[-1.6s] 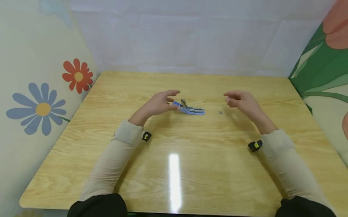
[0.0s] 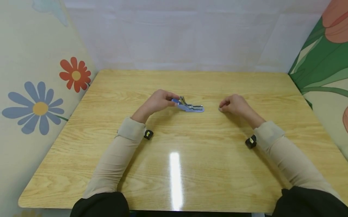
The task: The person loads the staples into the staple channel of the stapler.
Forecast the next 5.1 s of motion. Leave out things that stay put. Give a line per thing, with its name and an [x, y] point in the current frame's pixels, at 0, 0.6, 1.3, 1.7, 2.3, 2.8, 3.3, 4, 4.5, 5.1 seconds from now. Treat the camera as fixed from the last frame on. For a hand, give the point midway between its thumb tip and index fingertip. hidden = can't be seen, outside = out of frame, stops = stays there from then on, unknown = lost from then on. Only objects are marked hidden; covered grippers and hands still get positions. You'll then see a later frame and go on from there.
small strip of staples: [220, 109] [219, 109] [220, 103] [219, 98] [215, 91] [204, 88] [201, 91] [199, 97] [199, 100] [199, 102]
right hand: [208, 108] [208, 108] [209, 103] [207, 98] [203, 91] [192, 88] [190, 92] [188, 98] [188, 101] [188, 103]

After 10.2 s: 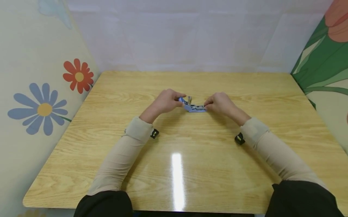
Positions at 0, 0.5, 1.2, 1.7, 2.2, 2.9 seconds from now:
small blue stapler: [192, 107] [195, 106] [196, 106] [198, 105] [200, 106] [201, 107]
left hand: [175, 100] [180, 96] [185, 96] [187, 97] [190, 99] [192, 102]

